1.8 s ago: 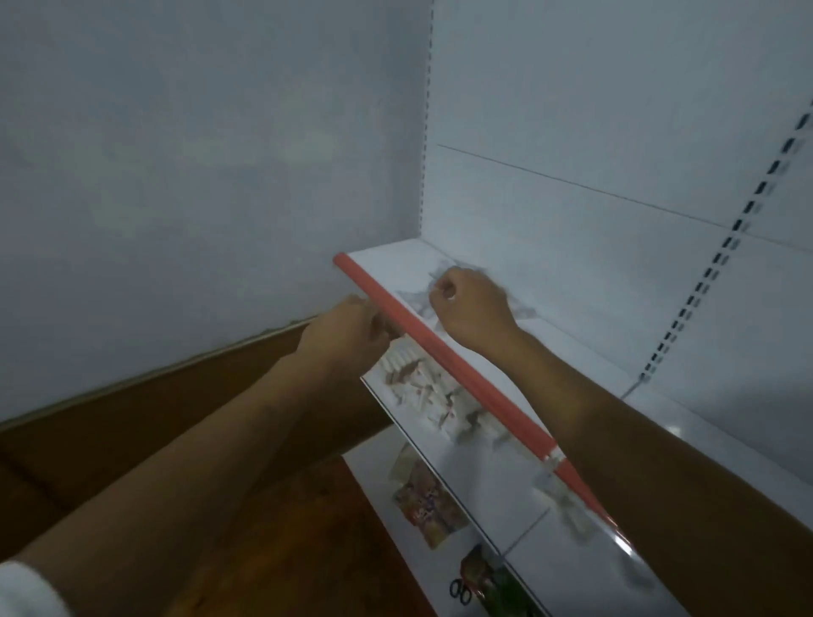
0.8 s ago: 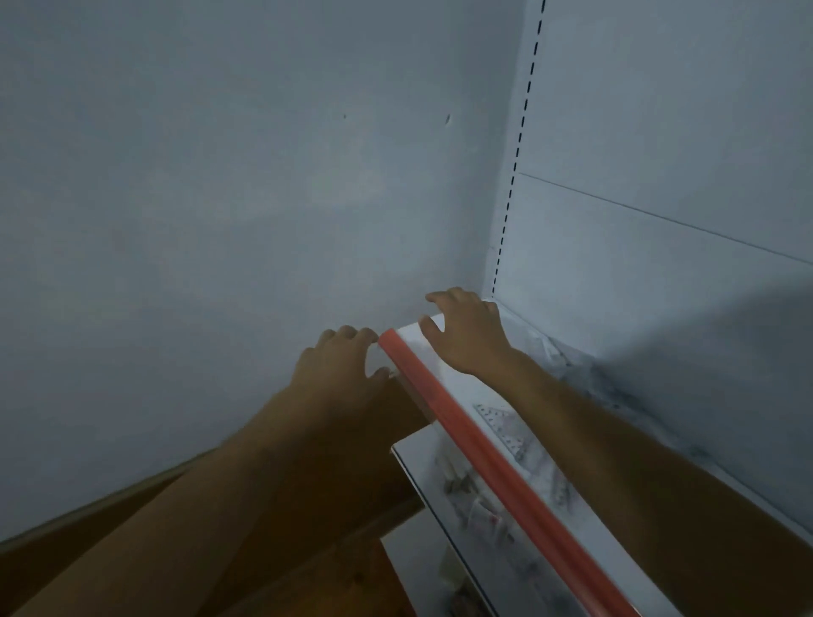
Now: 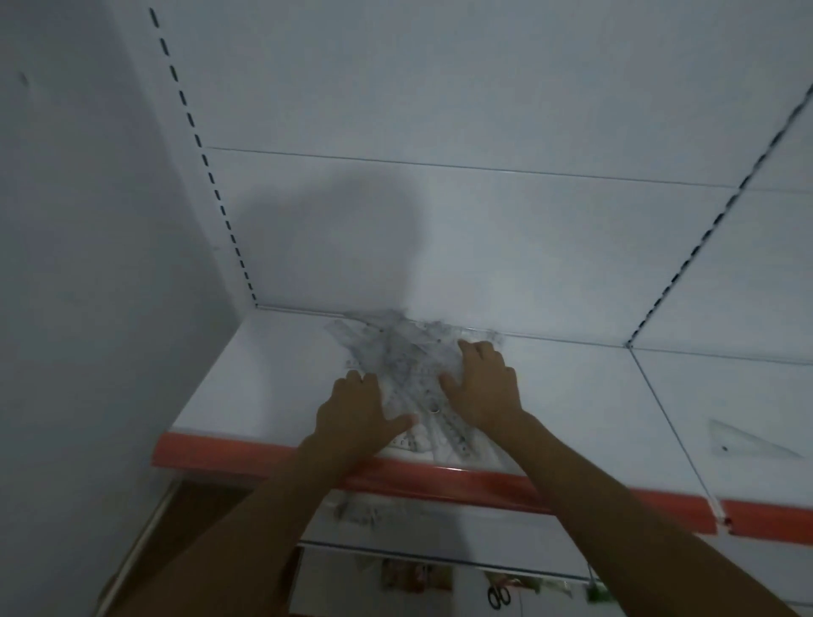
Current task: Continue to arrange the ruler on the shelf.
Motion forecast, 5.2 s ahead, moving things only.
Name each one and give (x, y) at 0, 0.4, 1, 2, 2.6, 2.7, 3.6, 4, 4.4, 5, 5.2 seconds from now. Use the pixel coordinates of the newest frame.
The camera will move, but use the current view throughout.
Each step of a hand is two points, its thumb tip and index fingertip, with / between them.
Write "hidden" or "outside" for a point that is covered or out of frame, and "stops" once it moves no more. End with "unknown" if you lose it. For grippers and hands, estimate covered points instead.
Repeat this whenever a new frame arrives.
clear straight ruler: hidden hidden hidden (445, 339) (432, 339) (433, 340) outside outside outside outside outside
clear triangular set square: hidden hidden hidden hidden (390, 365) (391, 358) (704, 425) outside outside outside outside
left hand: (416, 410)/(375, 378) (399, 395)/(382, 385) (385, 385)/(373, 377) (376, 383)/(365, 386) (381, 368)/(376, 373) (380, 360)/(377, 365) (695, 411)/(688, 417) outside outside outside outside
right hand: (440, 368)/(462, 338) (457, 378)/(464, 360) (467, 381)/(475, 361) (493, 371)/(489, 369) (483, 377)/(482, 382) (486, 376)/(482, 377) outside outside outside outside outside

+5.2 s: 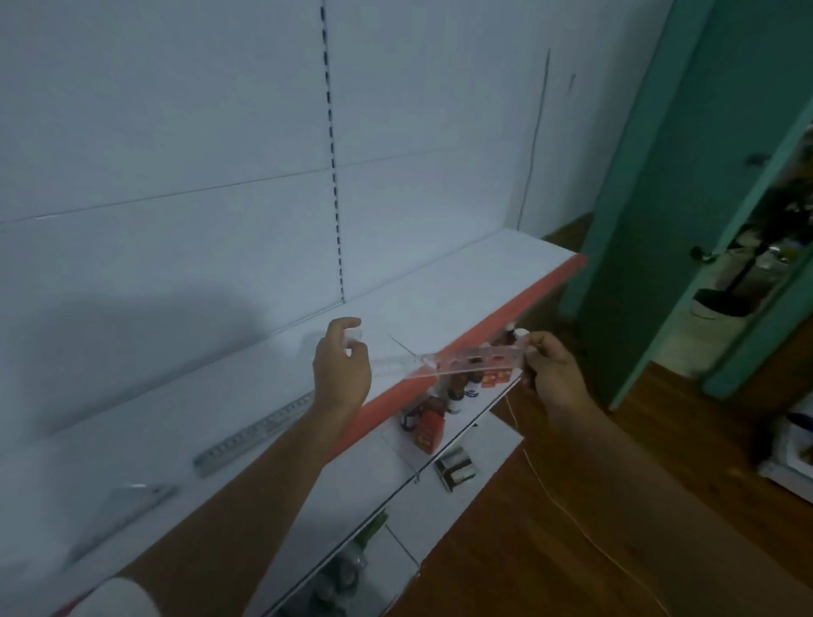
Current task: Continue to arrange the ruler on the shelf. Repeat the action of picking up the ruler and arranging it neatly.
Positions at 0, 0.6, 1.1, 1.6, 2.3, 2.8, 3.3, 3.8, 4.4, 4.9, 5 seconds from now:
clear straight ruler: (467, 361) (289, 384) (269, 416) (273, 419) hidden hidden hidden hidden hidden hidden hidden
clear triangular set square: (354, 337) (138, 399) (125, 425) (163, 414) (213, 405) (84, 528) (110, 515) (115, 511) (123, 507) stops
stack of clear rulers: (254, 434) (254, 434) (254, 434) (273, 423) (271, 420) (271, 420) (271, 420) (271, 420) (245, 431) stops
left hand: (354, 342)/(361, 322) (150, 401)/(141, 380) (135, 420)/(127, 406) (171, 415)/(163, 400) (221, 409)/(201, 396) (63, 571)/(36, 574) (73, 545)/(64, 539) (73, 550)/(61, 542) (72, 553)/(59, 547) (72, 556)/(53, 562) (72, 557)/(53, 561)
right hand: (531, 347)/(514, 350) (335, 361)/(332, 353) (316, 388)/(312, 384) (313, 405)/(312, 390) (230, 408)/(208, 390) (122, 510)/(115, 491) (150, 503)/(175, 488) (155, 497)/(176, 486) (245, 461)/(231, 425) (246, 448)/(237, 430) (245, 450)/(236, 429)

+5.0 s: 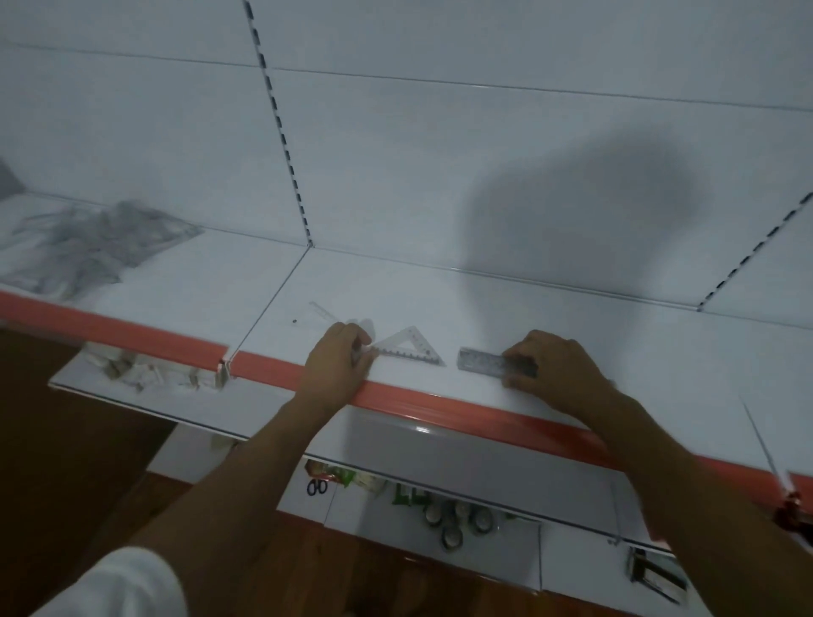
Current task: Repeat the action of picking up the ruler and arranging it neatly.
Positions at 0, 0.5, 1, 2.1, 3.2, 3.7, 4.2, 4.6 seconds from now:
stack of clear rulers: (521, 365) (480, 360) (466, 356) hidden hidden hidden hidden hidden
left hand: (371, 351)/(363, 345) (373, 349)/(362, 344) (372, 347)/(362, 338) outside outside (32, 257)/(35, 243) (48, 266)/(41, 258) (22, 247)/(31, 245)
right hand: (500, 378)/(503, 354) (460, 372)/(452, 353) (452, 364)/(443, 339) outside outside/(23, 203) (94, 255)/(125, 240) (113, 250)/(125, 241) (102, 248)/(102, 247)

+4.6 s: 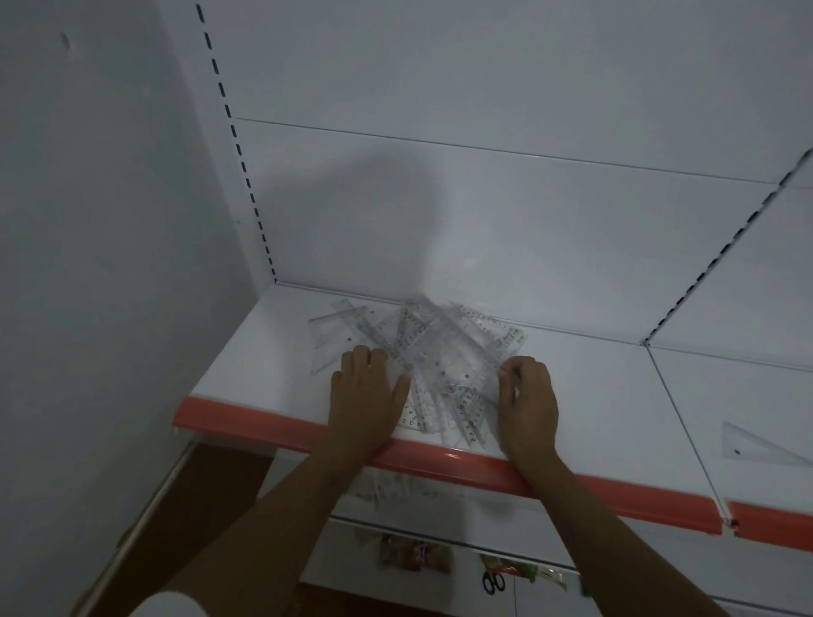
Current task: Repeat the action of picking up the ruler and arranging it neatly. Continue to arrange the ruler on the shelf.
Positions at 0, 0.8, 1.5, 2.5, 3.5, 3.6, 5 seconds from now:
clear straight ruler: hidden hidden (494, 336) outside outside outside outside
clear straight ruler: hidden hidden (426, 364) (804, 488) outside outside outside
left hand: (403, 372)/(383, 364) (421, 385)/(395, 336) (405, 370)/(379, 364) (727, 478)/(713, 442) outside outside outside
right hand: (505, 372)/(502, 370) (498, 409)/(492, 400) (516, 371)/(529, 357) outside unknown

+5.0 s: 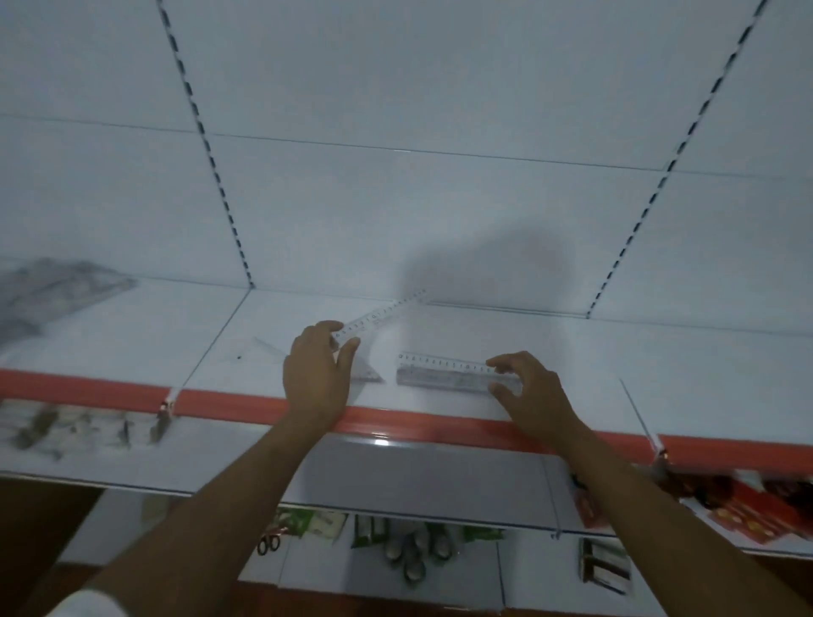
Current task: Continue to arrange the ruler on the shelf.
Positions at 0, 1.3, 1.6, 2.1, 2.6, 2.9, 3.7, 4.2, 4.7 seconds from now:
clear straight ruler: (455, 365) (479, 376) hidden hidden hidden hidden hidden hidden hidden
clear straight ruler: (379, 315) (477, 354) (469, 373) (469, 379) (468, 379) (467, 378) hidden hidden hidden
left hand: (353, 336)/(340, 327) (440, 356)/(433, 345) (437, 369)/(435, 355) (426, 381)/(427, 366) (410, 376)/(424, 362) (413, 382)/(423, 357) outside outside outside
right hand: (490, 387)/(487, 367) (519, 381)/(530, 351) (510, 387)/(506, 370) (510, 392)/(505, 369) (516, 395)/(500, 360) (507, 396)/(501, 364) outside outside outside

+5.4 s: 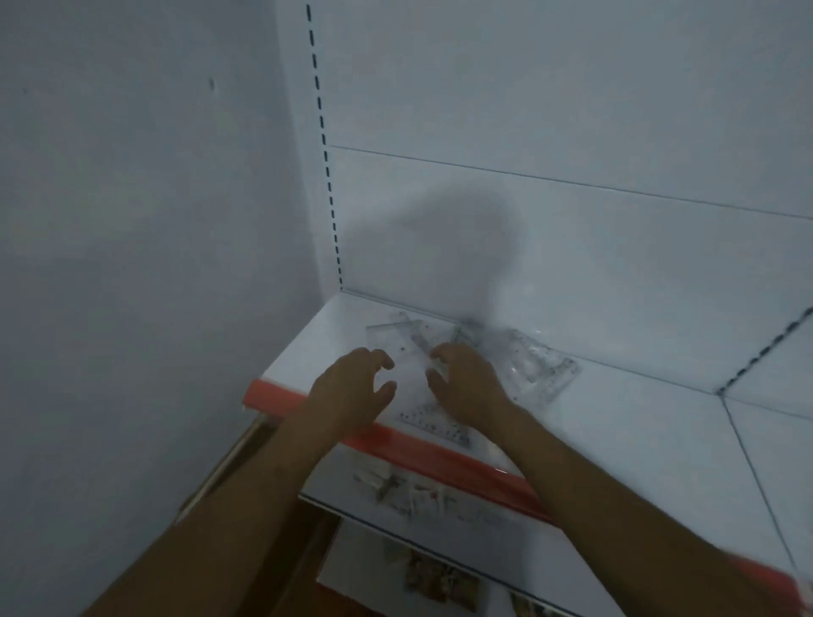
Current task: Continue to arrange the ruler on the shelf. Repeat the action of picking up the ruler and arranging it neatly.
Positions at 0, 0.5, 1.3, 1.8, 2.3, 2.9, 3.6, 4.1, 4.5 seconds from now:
clear triangular set square: hidden hidden hidden (470, 378) (485, 384) (524, 363) (578, 352) (596, 347) (616, 385)
left hand: (395, 378)/(390, 360) (460, 373)/(417, 357) (447, 387)/(404, 361) (425, 386)/(406, 362) (406, 377)/(403, 372) (392, 365)/(392, 367) (401, 359)/(405, 343) (413, 379)/(427, 365) (408, 369)/(418, 360)
right hand: (429, 369)/(432, 353) (502, 411)/(531, 388) (529, 406)/(536, 390) (487, 383)/(470, 356) (509, 385)/(498, 379) (554, 362)/(549, 356) (579, 360)/(584, 372) (610, 365)/(621, 385) (635, 399)/(631, 394)

